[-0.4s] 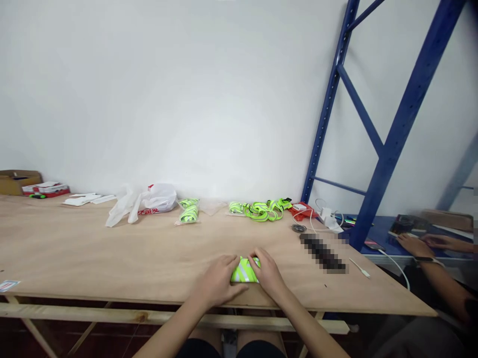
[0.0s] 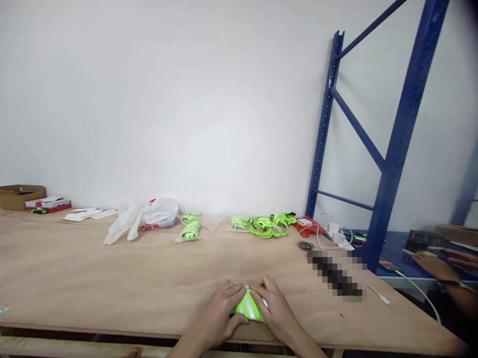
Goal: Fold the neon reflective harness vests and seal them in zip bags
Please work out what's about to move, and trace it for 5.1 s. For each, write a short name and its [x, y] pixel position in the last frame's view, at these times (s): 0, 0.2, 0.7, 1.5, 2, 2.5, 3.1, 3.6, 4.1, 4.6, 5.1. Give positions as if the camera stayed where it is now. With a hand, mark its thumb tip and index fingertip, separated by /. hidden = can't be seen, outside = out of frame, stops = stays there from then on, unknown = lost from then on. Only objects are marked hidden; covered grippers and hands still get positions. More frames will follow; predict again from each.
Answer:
neon reflective harness vest: [249, 305] [250, 303] [247, 289] [245, 259] [247, 259] [253, 253] [253, 256] [249, 263] [246, 261] stops
clear plastic zip bag: hidden hidden hidden hidden [216, 222] [216, 232] [218, 248] [226, 260] [234, 261] [232, 262] [235, 260]
left hand: [245, 321]/[251, 291] [244, 319]/[252, 292] [243, 300]/[247, 278] [215, 221]/[219, 220] [213, 219]/[214, 222] unknown
right hand: [252, 290]/[245, 291] [247, 316]/[244, 280] [243, 304]/[239, 274] [248, 267]/[244, 252] [248, 268]/[244, 252] [254, 258]/[252, 247] [253, 260]/[251, 248] [248, 271]/[243, 253] [249, 272]/[248, 249] [248, 272]/[248, 256] [249, 267]/[246, 254]

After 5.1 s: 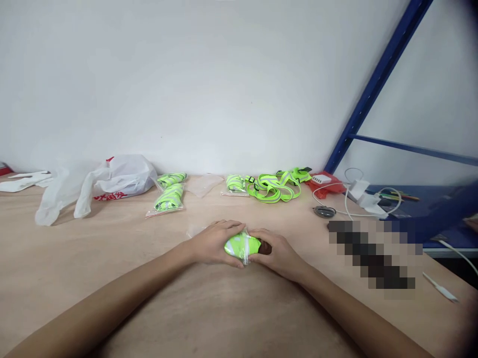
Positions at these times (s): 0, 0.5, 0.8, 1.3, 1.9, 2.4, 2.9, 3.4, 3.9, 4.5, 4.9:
neon reflective harness vest: [240, 246] [229, 246] [227, 245] [225, 243] [223, 244] [208, 235] [208, 235] [205, 234] [204, 233] [202, 232] [201, 233]
clear plastic zip bag: [228, 246] [224, 246] [225, 247] [225, 246] [225, 247] [215, 241] [214, 241] [211, 240] [213, 243] stops
left hand: [244, 271]/[250, 227] [241, 279]/[251, 229] [243, 283]/[254, 232] [240, 275]/[248, 234] [244, 281]/[252, 235] [254, 291]/[252, 237] [253, 294]/[253, 241] [252, 290]/[252, 235] [239, 276]/[245, 239] stops
right hand: [248, 256]/[244, 235] [248, 253]/[248, 247] [246, 264]/[238, 260] [243, 259]/[238, 248] [243, 265]/[237, 261] [240, 273]/[229, 261] [251, 253]/[247, 262] [254, 249]/[241, 244] [252, 254]/[240, 252] [251, 260]/[236, 259] [251, 260]/[237, 261]

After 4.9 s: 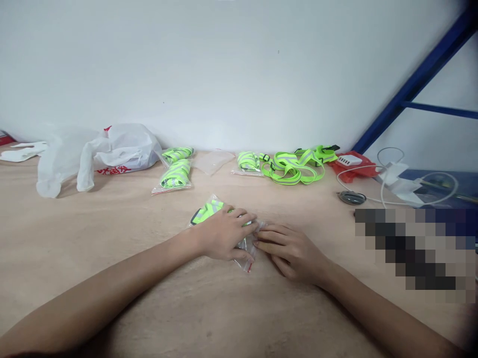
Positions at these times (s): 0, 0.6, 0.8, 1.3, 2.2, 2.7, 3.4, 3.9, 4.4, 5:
neon reflective harness vest: [212, 215] [213, 215] [213, 215] [214, 215] [211, 217] [218, 221] [222, 218] stops
left hand: [255, 262]/[261, 226] [254, 253]/[264, 228] [255, 255]/[264, 229] [255, 255]/[262, 230] [258, 256]/[257, 240] [261, 256]/[262, 240] [259, 252]/[258, 251] [260, 255]/[254, 253] [255, 259]/[251, 266] [246, 266]/[249, 268]
right hand: [270, 248]/[253, 248] [273, 247]/[255, 246] [271, 247]/[256, 247] [269, 247]/[255, 250] [274, 247]/[256, 251] [284, 238]/[269, 245] [287, 234]/[273, 241] [279, 237]/[260, 236] [276, 237]/[259, 236] [275, 235]/[259, 231]

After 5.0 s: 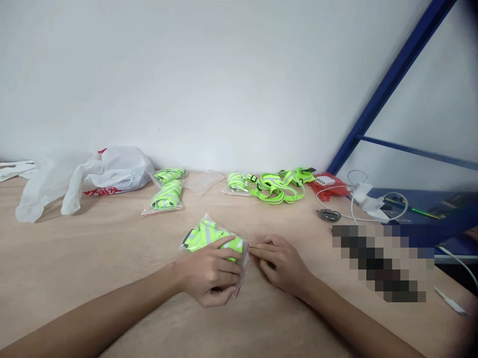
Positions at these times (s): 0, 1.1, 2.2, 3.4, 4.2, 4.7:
neon reflective harness vest: [212, 239] [212, 242] [216, 239] [202, 181] stops
clear plastic zip bag: [217, 248] [216, 250] [220, 248] [202, 185] stops
clear plastic zip bag: [204, 182] [204, 182] [207, 179] [119, 217] [171, 250] [99, 268]
neon reflective harness vest: [280, 186] [280, 186] [280, 186] [280, 186] [285, 193] [249, 267]
left hand: [234, 288]/[237, 290] [225, 302]/[230, 307] [212, 198]/[210, 196] [71, 189]/[87, 185] [168, 233]/[177, 221] [140, 244]/[147, 230]
right hand: [261, 255]/[246, 251] [260, 262]/[245, 258] [261, 271]/[243, 272] [205, 217]/[198, 201] [268, 217]/[261, 212] [226, 288]/[213, 264]

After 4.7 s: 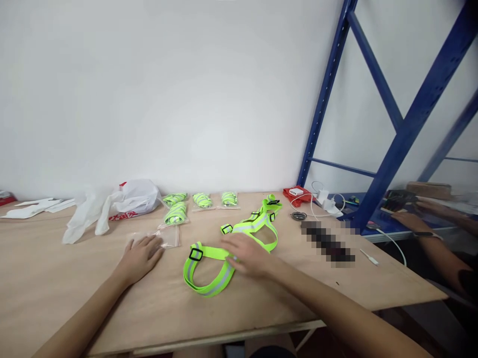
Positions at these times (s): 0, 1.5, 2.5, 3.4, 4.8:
neon reflective harness vest: [239, 244] [233, 272] [236, 273] [228, 265] [242, 253]
left hand: [161, 247]/[164, 239] [126, 310]/[126, 313] [180, 333]/[205, 311] [117, 244]/[129, 238] [183, 264]/[191, 253]
right hand: [226, 258]/[217, 247] [280, 247]/[276, 241] [253, 264]/[242, 247] [274, 238]/[266, 231] [254, 213]/[255, 206]

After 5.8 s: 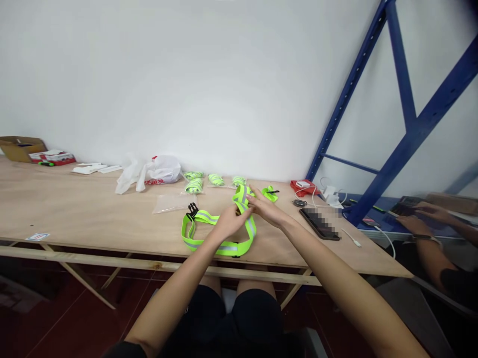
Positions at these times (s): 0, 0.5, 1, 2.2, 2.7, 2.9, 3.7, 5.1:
neon reflective harness vest: [238, 212] [223, 210] [221, 206] [231, 171] [219, 164] [220, 167] [219, 198] [228, 178]
left hand: [252, 209]/[246, 212] [218, 187]/[216, 196] [212, 184]/[208, 193] [179, 122]/[171, 121] [155, 107]/[149, 111] [156, 110]/[150, 117] [205, 148]/[197, 146] [190, 141]/[183, 140]
right hand: [245, 194]/[245, 183] [234, 221]/[240, 199] [257, 202]/[258, 200] [291, 172]/[299, 167] [299, 163]/[314, 164] [304, 163]/[315, 161] [273, 215]/[276, 205] [300, 179]/[307, 170]

